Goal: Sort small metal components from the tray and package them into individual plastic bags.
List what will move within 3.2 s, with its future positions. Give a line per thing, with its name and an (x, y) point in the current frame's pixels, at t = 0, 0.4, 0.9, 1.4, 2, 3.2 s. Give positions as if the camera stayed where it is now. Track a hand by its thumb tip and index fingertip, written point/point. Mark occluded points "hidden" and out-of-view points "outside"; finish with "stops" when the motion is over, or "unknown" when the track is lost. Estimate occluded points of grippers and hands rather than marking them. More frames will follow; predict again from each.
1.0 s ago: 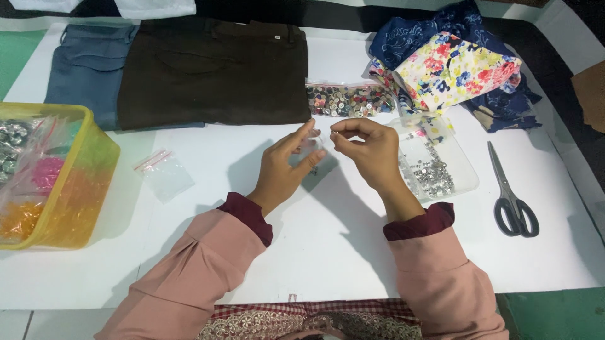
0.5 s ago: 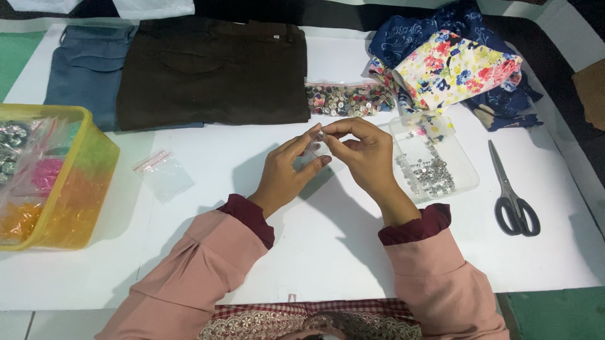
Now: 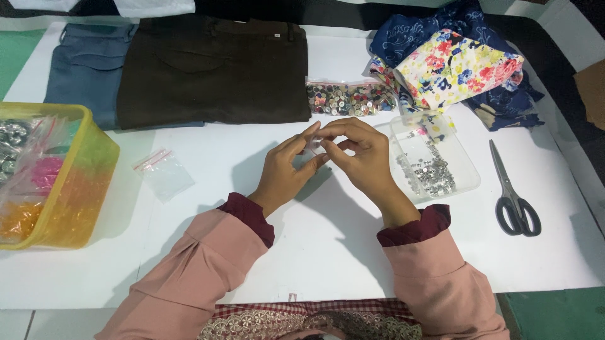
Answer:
small clear zip bag: (310, 151) (296, 133) (294, 131) (296, 132) (305, 145) (294, 131)
small silver metal piece: hidden (312, 169) (311, 165) (319, 152) (331, 133) hidden
left hand: (327, 157)/(321, 135) (310, 139)/(297, 107) (307, 137)/(294, 106) (309, 137)/(297, 107) (321, 151)/(309, 116) (308, 137)/(294, 107)
right hand: (323, 143)/(319, 131) (324, 165)/(326, 147) (312, 165)/(315, 139) (315, 158)/(310, 156) (330, 139)/(332, 125) (317, 164)/(312, 160)

